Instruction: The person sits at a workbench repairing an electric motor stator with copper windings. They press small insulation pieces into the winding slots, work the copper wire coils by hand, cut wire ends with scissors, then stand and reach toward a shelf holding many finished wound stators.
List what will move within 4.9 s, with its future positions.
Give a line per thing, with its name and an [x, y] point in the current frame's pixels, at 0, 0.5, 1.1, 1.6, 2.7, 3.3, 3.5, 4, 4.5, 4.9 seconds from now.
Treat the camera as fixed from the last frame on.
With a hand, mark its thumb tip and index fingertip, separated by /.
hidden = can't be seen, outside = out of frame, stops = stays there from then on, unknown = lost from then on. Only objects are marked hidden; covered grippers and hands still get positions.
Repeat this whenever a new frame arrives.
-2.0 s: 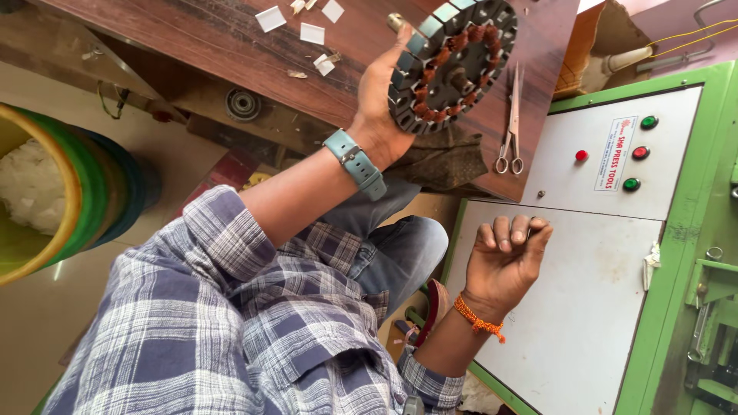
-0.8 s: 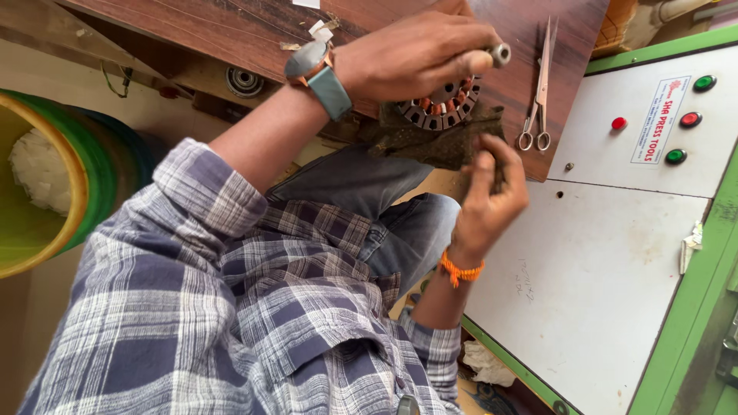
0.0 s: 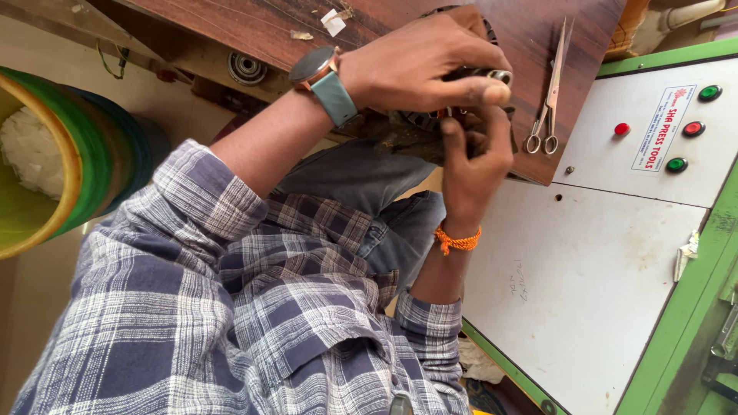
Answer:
motor stator with copper windings and steel shaft: [450, 76] [451, 72] [452, 65] [458, 74] [438, 58] [450, 58] [450, 63] [469, 75] stops
left hand: [495, 95]/[497, 72] [452, 42]/[444, 9] [395, 9]/[435, 15] [438, 101]/[453, 20] [417, 89]/[419, 6] [402, 104]/[417, 79] [418, 112]/[422, 90] [453, 167]/[446, 139] [453, 202]/[447, 195] [432, 131]/[426, 123]
right hand: [455, 119]/[469, 111] [422, 154]/[426, 147] [427, 96]/[418, 83] [543, 243]/[539, 230] [438, 254]/[429, 242] [443, 237]/[431, 227] [446, 242]/[434, 229] [479, 232]/[461, 227] [452, 226]/[449, 224] [509, 246]/[501, 248]

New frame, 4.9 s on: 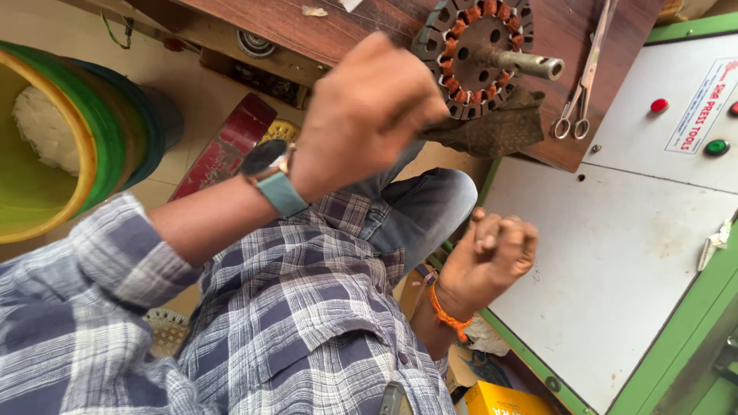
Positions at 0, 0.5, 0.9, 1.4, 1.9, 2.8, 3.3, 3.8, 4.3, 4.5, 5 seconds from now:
motor stator with copper windings and steel shaft: [475, 55] [476, 55] [480, 52] [485, 49] [488, 52] [485, 49] [493, 52] stops
left hand: [435, 113]/[429, 104] [457, 116]/[461, 107] [465, 115]/[486, 78] [469, 109]/[487, 84] [470, 112]/[492, 84] [467, 100]/[493, 83] [472, 104]/[488, 101] [478, 101]/[504, 79] [484, 102]/[501, 97] [487, 114]/[494, 110] [491, 120]/[489, 106]
right hand: [513, 231]/[505, 232] [516, 258]/[501, 256] [520, 160]/[527, 173] [497, 139]/[504, 143] [499, 139]/[507, 146] [494, 139]/[502, 141] [491, 147]/[498, 150] [495, 146]/[504, 146] [500, 140]/[509, 139] [505, 132]/[514, 137] [528, 115]/[527, 122]

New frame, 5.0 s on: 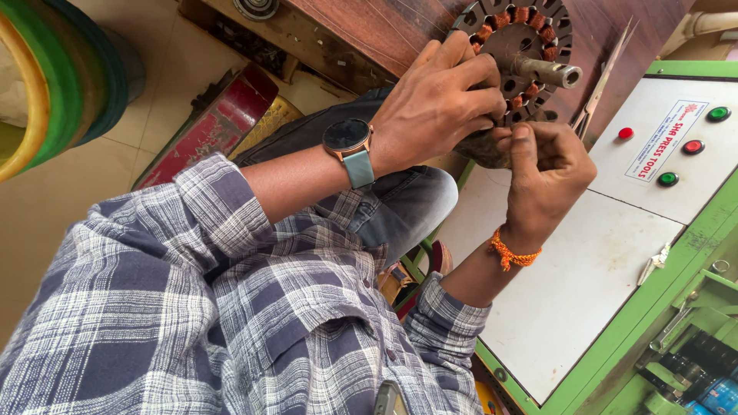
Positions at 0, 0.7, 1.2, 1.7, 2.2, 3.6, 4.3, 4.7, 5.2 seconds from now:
motor stator with copper windings and steel shaft: [511, 59] [502, 56] [502, 55] [496, 52] [498, 53] [495, 44] [503, 38] stops
left hand: [490, 125]/[491, 111] [484, 111]/[478, 113] [483, 112]/[485, 104] [478, 109]/[480, 103] [478, 111]/[483, 104] [476, 112]/[471, 107] [467, 155]/[465, 154] [467, 160]/[470, 154] [514, 205]/[518, 188]
right hand: [522, 125]/[520, 132] [455, 212]/[466, 183] [557, 156]/[590, 123] [532, 141]/[547, 119] [456, 218]/[460, 180] [501, 169]/[503, 153] [502, 179]/[513, 159] [532, 189]/[526, 184] [516, 204]/[513, 201]

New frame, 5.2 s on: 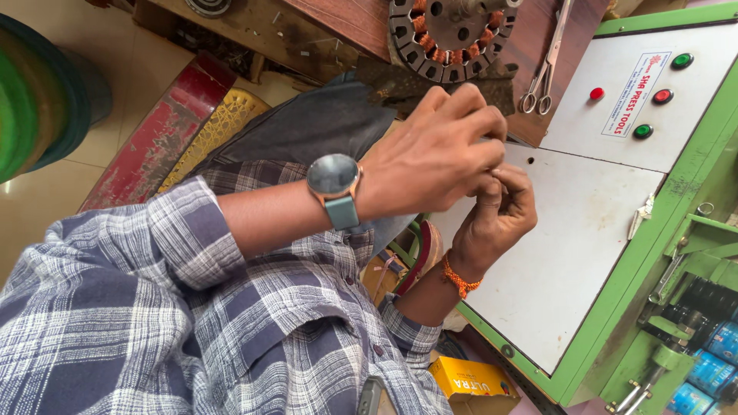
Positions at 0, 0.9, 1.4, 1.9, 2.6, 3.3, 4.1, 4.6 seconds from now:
motor stator with copper windings and steel shaft: [452, 17] [452, 17] [452, 17] [490, 23] [506, 6] outside outside [525, 16]
left hand: [487, 181]/[488, 163] [466, 106]/[467, 96] [464, 76]/[469, 62] [479, 83]/[492, 47] [493, 66]/[517, 15] [496, 56]/[516, 9] [511, 36]/[528, 10] [514, 38]/[525, 31]
right hand: [492, 180]/[489, 177] [470, 172]/[465, 164] [524, 182]/[521, 187] [505, 220]/[496, 215] [528, 89]/[531, 99] [533, 72]/[542, 84] [521, 60]/[532, 66] [521, 68]/[532, 71]

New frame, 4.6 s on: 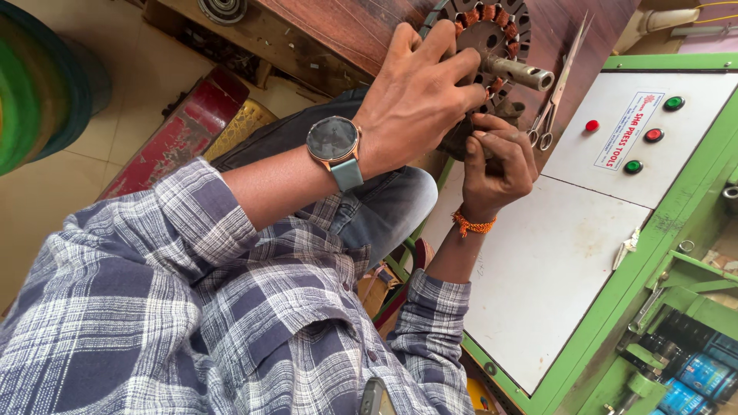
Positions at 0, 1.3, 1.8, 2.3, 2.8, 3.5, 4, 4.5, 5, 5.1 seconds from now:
motor stator with copper windings and steel shaft: [475, 60] [514, 10] [547, 2] outside [540, 10] [538, 0] stops
left hand: [461, 86]/[475, 78] [477, 89]/[480, 91] [506, 83]/[519, 81] [487, 64]/[501, 60] [493, 74]/[513, 68] [496, 75]/[509, 64] stops
right hand: [473, 120]/[487, 124] [537, 155]/[578, 114] [539, 160]/[540, 151] [506, 166]/[495, 162] [597, 118]/[630, 80] [573, 136]/[611, 91] [570, 139]/[586, 105] [545, 157]/[564, 123] [558, 146]/[568, 108] [562, 130]/[574, 109]

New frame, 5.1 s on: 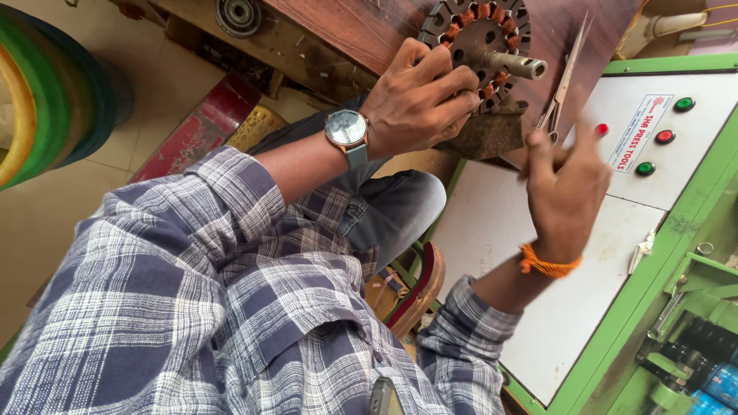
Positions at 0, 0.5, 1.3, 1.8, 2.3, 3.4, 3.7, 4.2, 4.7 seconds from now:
left hand: [461, 108]/[469, 99] [465, 105]/[467, 100] [464, 109]/[468, 100] [433, 79]/[468, 25] unknown
right hand: [519, 149]/[531, 131] [588, 170]/[585, 150] [648, 162]/[646, 166] [488, 79]/[495, 72] [549, 182]/[542, 174] [462, 204]/[454, 202] [467, 208]/[459, 206] [473, 214]/[470, 210] [470, 222]/[469, 225]

